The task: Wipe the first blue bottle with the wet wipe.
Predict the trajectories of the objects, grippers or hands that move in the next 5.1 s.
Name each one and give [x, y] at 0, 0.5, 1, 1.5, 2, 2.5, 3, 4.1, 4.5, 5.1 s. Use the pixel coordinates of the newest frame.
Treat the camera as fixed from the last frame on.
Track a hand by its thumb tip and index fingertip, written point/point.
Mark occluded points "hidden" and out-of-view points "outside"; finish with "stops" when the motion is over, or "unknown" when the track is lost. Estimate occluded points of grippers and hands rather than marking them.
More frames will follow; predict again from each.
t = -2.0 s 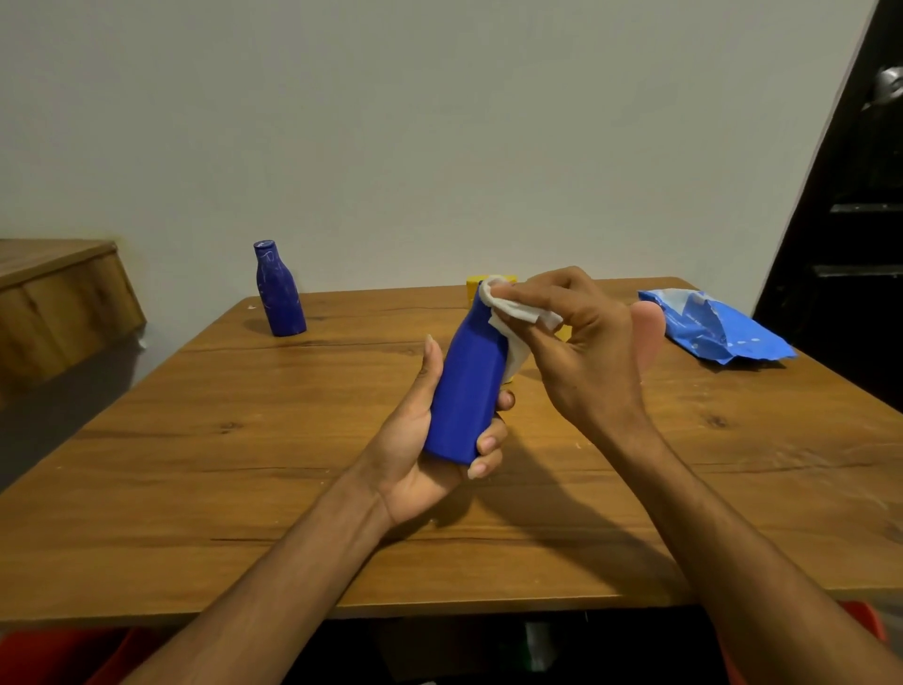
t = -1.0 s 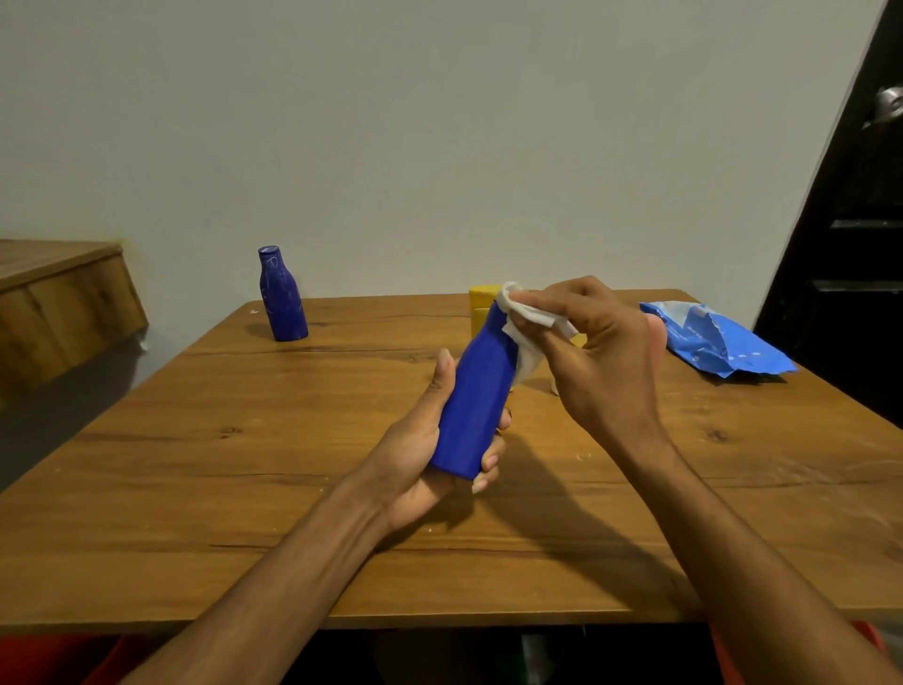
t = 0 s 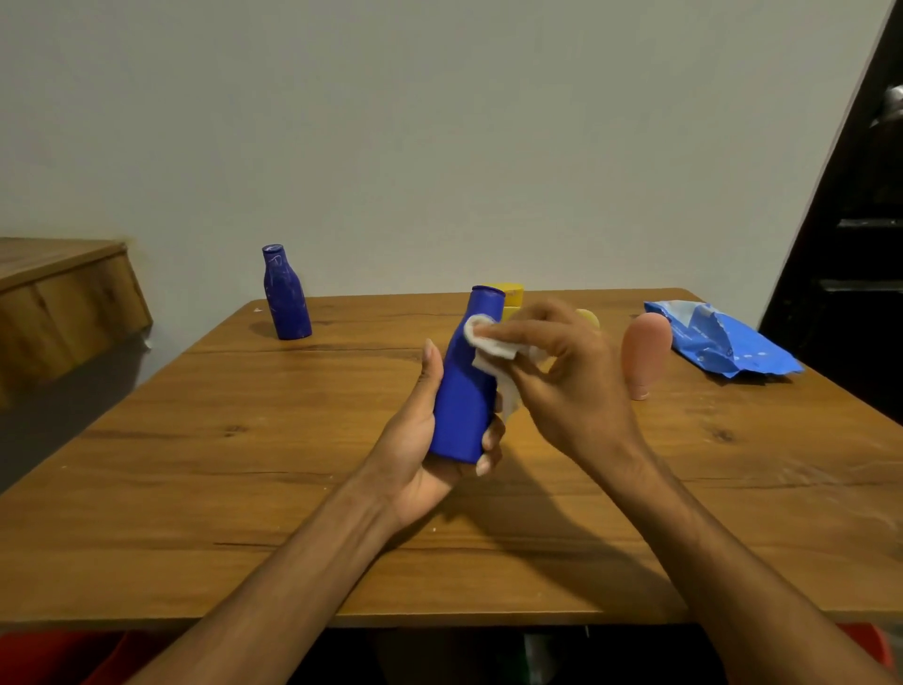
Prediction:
blue plastic bottle: [467, 379] [479, 390] [476, 390] [469, 386] [483, 390] [470, 388] [461, 381] [460, 361] stops
white wet wipe: [494, 350] [525, 323] [515, 342] [502, 362] [532, 320] [500, 360] [494, 371] [484, 379] [497, 376] [483, 393]
left hand: [441, 342]/[510, 372] [452, 349]/[521, 388] [454, 349]/[520, 384] [444, 346]/[517, 372] [457, 352]/[527, 386] [448, 348]/[517, 380] [439, 344]/[511, 365] [387, 330]/[455, 339] [385, 330]/[452, 331] [383, 330]/[471, 350]
right hand: [486, 347]/[481, 319] [516, 313]/[509, 285] [508, 334]/[495, 311] [491, 357]/[476, 336] [528, 306]/[522, 278] [492, 359]/[475, 333] [481, 370]/[465, 348] [480, 381]/[468, 362] [486, 370]/[482, 353] [466, 388]/[462, 367]

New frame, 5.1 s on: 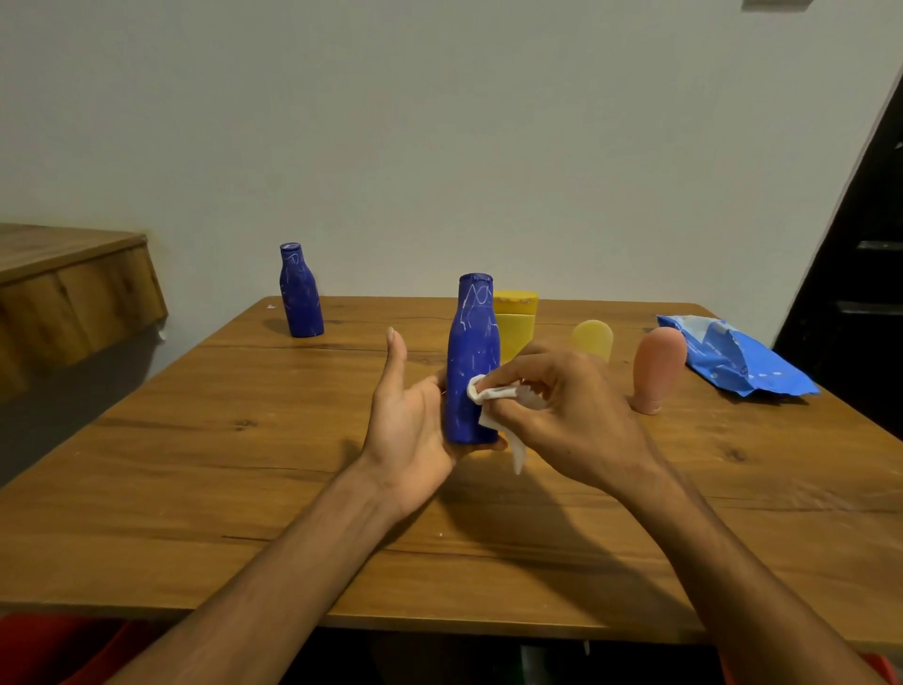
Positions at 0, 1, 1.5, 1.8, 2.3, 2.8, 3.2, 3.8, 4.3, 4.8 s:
blue plastic bottle: [473, 362] [473, 360] [482, 360] [487, 353] [464, 358] [468, 360] [468, 361] [491, 380] [495, 390] [510, 396]
white wet wipe: [497, 401] [491, 406] [469, 409] [473, 391] [481, 410] [495, 390] [497, 389] [535, 341] [512, 349] [533, 328]
left hand: [399, 334]/[485, 357] [420, 337]/[502, 356] [449, 350]/[510, 377] [452, 352]/[510, 370] [431, 340]/[489, 355] [434, 343]/[501, 354] [436, 339]/[507, 348] [459, 348]/[524, 375] [480, 361]/[518, 391] [497, 370]/[527, 394]
right hand: [480, 395]/[476, 374] [479, 401]/[467, 379] [461, 435]/[448, 408] [466, 414]/[459, 372] [466, 419]/[453, 385] [479, 384]/[473, 358] [485, 384]/[475, 359] [529, 328]/[524, 302] [515, 350]/[504, 320] [542, 337]/[527, 309]

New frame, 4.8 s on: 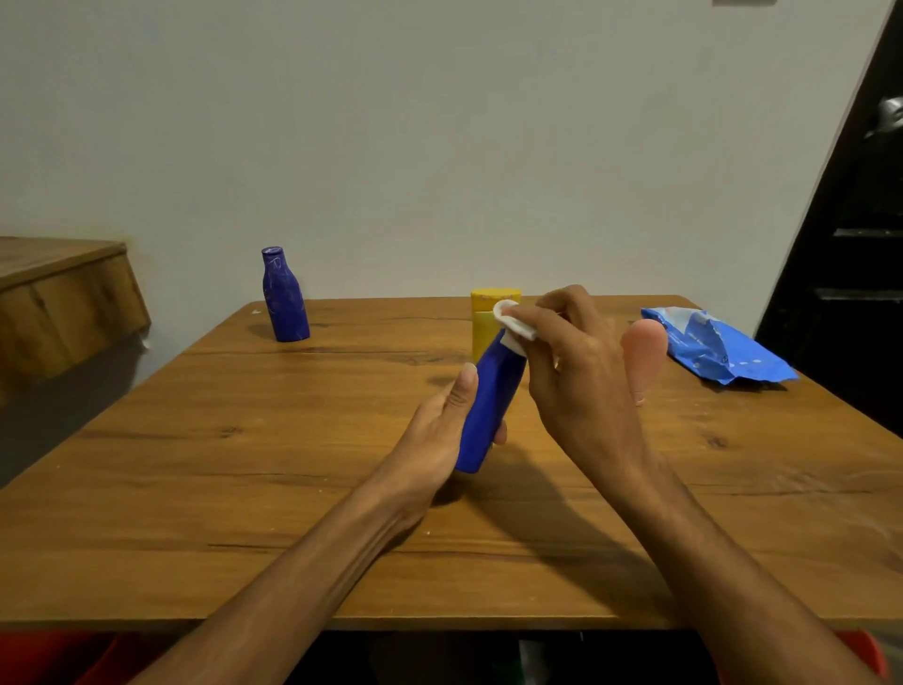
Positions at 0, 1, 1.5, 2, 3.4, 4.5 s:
blue plastic bottle: [492, 393] [477, 381] [469, 377] [473, 378] [447, 361] [412, 358]
white wet wipe: [514, 325] [523, 333] [502, 347] [515, 345] [480, 390] [453, 398]
left hand: [477, 367]/[510, 390] [447, 352]/[518, 375] [443, 347]/[508, 371] [444, 348]/[512, 368] [412, 340]/[474, 350] [384, 323]/[441, 348]
right hand: [522, 333]/[506, 305] [516, 320]/[516, 299] [496, 333]/[493, 318] [510, 328]/[505, 315] [466, 381]/[462, 362] [443, 395]/[434, 363]

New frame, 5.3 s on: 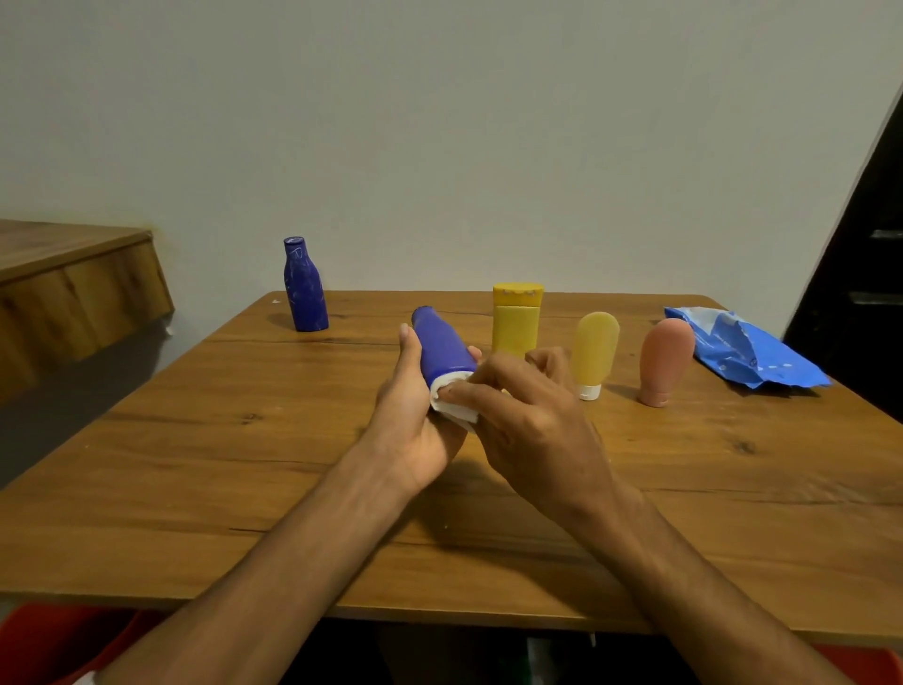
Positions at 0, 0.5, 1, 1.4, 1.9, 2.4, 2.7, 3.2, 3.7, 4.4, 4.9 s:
blue plastic bottle: [443, 354] [443, 354] [439, 354] [435, 350] [450, 354] [442, 358] [435, 356] [443, 351] [457, 324] [471, 360] [470, 374]
white wet wipe: [453, 398] [455, 393] [470, 382] [514, 351] [451, 395] [452, 396] [460, 392] [487, 360] [526, 343] [542, 329] [531, 347]
left hand: [414, 322]/[476, 350] [413, 320]/[476, 350] [410, 316]/[466, 347] [402, 314]/[460, 336] [425, 326]/[491, 360] [419, 322]/[483, 354] [414, 319]/[467, 351] [415, 321]/[468, 344] [463, 328]/[488, 338] [499, 405]/[490, 359] [498, 424]/[493, 374]
right hand: [457, 400]/[453, 382] [456, 393]/[454, 373] [470, 389]/[475, 370] [506, 354]/[514, 319] [464, 393]/[449, 374] [455, 395]/[448, 382] [460, 415]/[458, 384] [490, 373]/[485, 349] [515, 345]/[516, 309] [537, 316]/[541, 278] [515, 324]/[503, 308]

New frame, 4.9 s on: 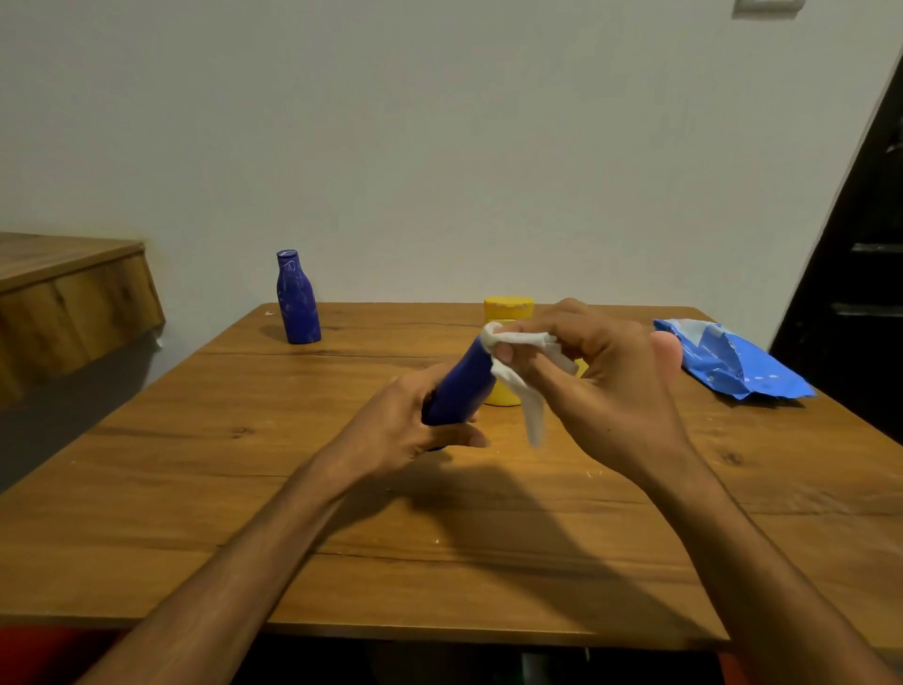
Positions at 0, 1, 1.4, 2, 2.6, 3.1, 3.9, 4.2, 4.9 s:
blue plastic bottle: [461, 387] [465, 406] [461, 418] [453, 392] [465, 398] [448, 381] [460, 371] [465, 367] [428, 342]
white wet wipe: [521, 362] [513, 375] [495, 398] [514, 377] [519, 383] [517, 384] [463, 412] [464, 415] [472, 389]
left hand: [489, 437]/[484, 387] [482, 435]/[485, 386] [474, 432]/[476, 389] [480, 431]/[474, 386] [488, 443]/[485, 397] [434, 351]/[494, 375] [447, 344]/[505, 381] [459, 380]/[492, 402] [447, 331]/[469, 342]
right hand: [504, 339]/[492, 323] [489, 365]/[477, 344] [483, 410]/[487, 399] [498, 358]/[488, 342] [505, 355]/[491, 338] [500, 358]/[492, 348] [444, 417]/[435, 404] [454, 415]/[441, 393] [466, 377]/[455, 365]

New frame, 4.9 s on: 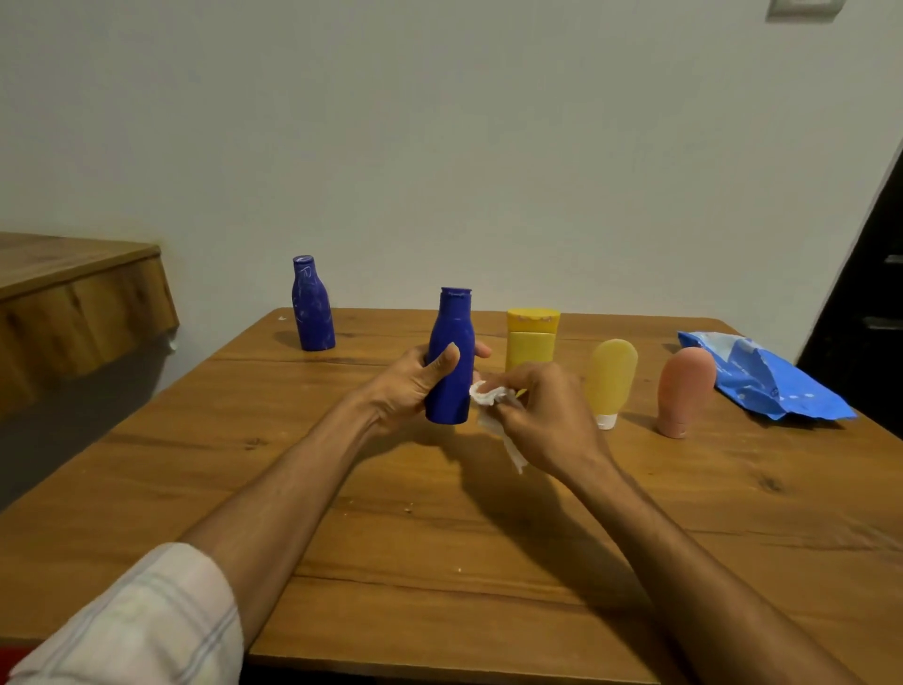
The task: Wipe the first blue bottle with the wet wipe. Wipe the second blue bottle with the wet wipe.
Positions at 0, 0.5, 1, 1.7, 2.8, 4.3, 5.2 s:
blue plastic bottle: [312, 305] [312, 305] [312, 305] [312, 305] [312, 305] [291, 287] [445, 310]
white wet wipe: [494, 407] [483, 427] [483, 429] [484, 431] [354, 394] [319, 336] [436, 381]
left hand: [471, 347]/[490, 357] [474, 351]/[492, 357] [473, 356]/[494, 355] [468, 353]/[493, 365] [308, 329]/[298, 335] [313, 310]/[282, 287] [369, 284]/[463, 306]
right hand: [488, 393]/[476, 380] [477, 421]/[473, 408] [477, 424]/[476, 415] [477, 428]/[472, 409] [344, 385]/[339, 377] [310, 321]/[312, 315] [437, 410]/[431, 360]

